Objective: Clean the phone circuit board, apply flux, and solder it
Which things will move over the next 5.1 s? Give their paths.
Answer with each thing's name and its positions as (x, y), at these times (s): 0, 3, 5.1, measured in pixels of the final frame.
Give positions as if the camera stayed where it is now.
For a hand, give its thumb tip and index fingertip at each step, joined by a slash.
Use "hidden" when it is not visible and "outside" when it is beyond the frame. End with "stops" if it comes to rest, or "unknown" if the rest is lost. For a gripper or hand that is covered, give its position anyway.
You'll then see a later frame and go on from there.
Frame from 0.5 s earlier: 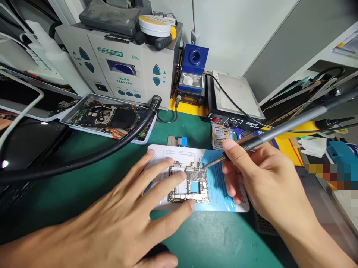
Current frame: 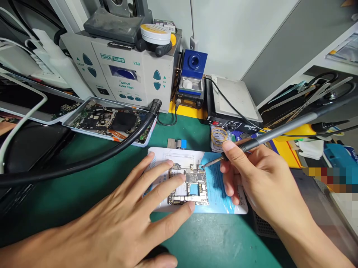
gray soldering iron: (257, 141) (250, 145) (256, 141)
left hand: (173, 249)/(193, 208) (229, 83)/(225, 77) (234, 84)/(227, 78)
right hand: (224, 143)/(228, 168) (221, 147)/(210, 152) (221, 147)/(210, 146)

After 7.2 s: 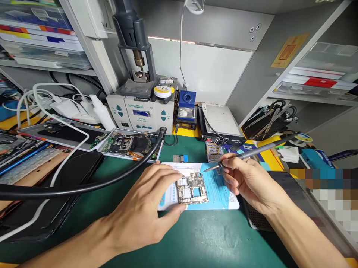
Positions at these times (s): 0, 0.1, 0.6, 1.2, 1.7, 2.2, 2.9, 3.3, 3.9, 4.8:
phone circuit board: (192, 188) (192, 188) (192, 189) (192, 189) (192, 189) (191, 190) (191, 189) (191, 190) (182, 186) (184, 186)
left hand: (178, 202)/(184, 180) (178, 202)/(185, 179) (178, 201)/(184, 179) (178, 200)/(184, 178) (179, 202)/(182, 177) (179, 203)/(183, 178) (176, 200)/(184, 176) (172, 205)/(182, 176) (180, 201)/(178, 180) (177, 200)/(181, 175)
right hand: (222, 163)/(222, 162) (223, 160)/(224, 163) (221, 158)/(224, 167) (224, 165)/(224, 166) (223, 165)/(223, 166) (224, 166)/(223, 167) (224, 167)/(223, 167) (225, 167)/(223, 166) (224, 167)/(224, 166) (217, 166)/(219, 174)

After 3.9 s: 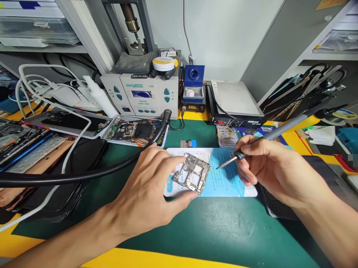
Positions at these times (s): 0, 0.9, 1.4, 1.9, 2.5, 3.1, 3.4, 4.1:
gray soldering iron: (265, 138) (263, 141) (259, 141) (257, 141) (266, 145) (263, 145) (265, 145) (262, 135)
left hand: (189, 189)/(186, 167) (186, 188)/(189, 161) (183, 184)/(186, 158) stops
right hand: (242, 151)/(242, 151) (233, 151)/(235, 159) (229, 151)/(233, 160) (232, 153)/(230, 157) (223, 157)/(233, 165) (221, 158)/(227, 165) (222, 159)/(226, 163) (226, 152)/(228, 159)

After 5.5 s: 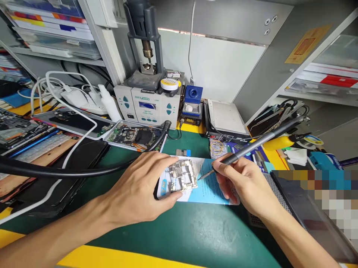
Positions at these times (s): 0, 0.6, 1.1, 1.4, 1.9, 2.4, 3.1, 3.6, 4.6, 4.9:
right hand: (212, 161)/(222, 180) (208, 163)/(217, 180) (208, 165)/(218, 183) (208, 165)/(219, 185) (208, 164)/(218, 182) (208, 166)/(219, 184) (208, 164)/(216, 178) (209, 165)/(215, 177) (209, 167)/(214, 174) (208, 167)/(213, 174)

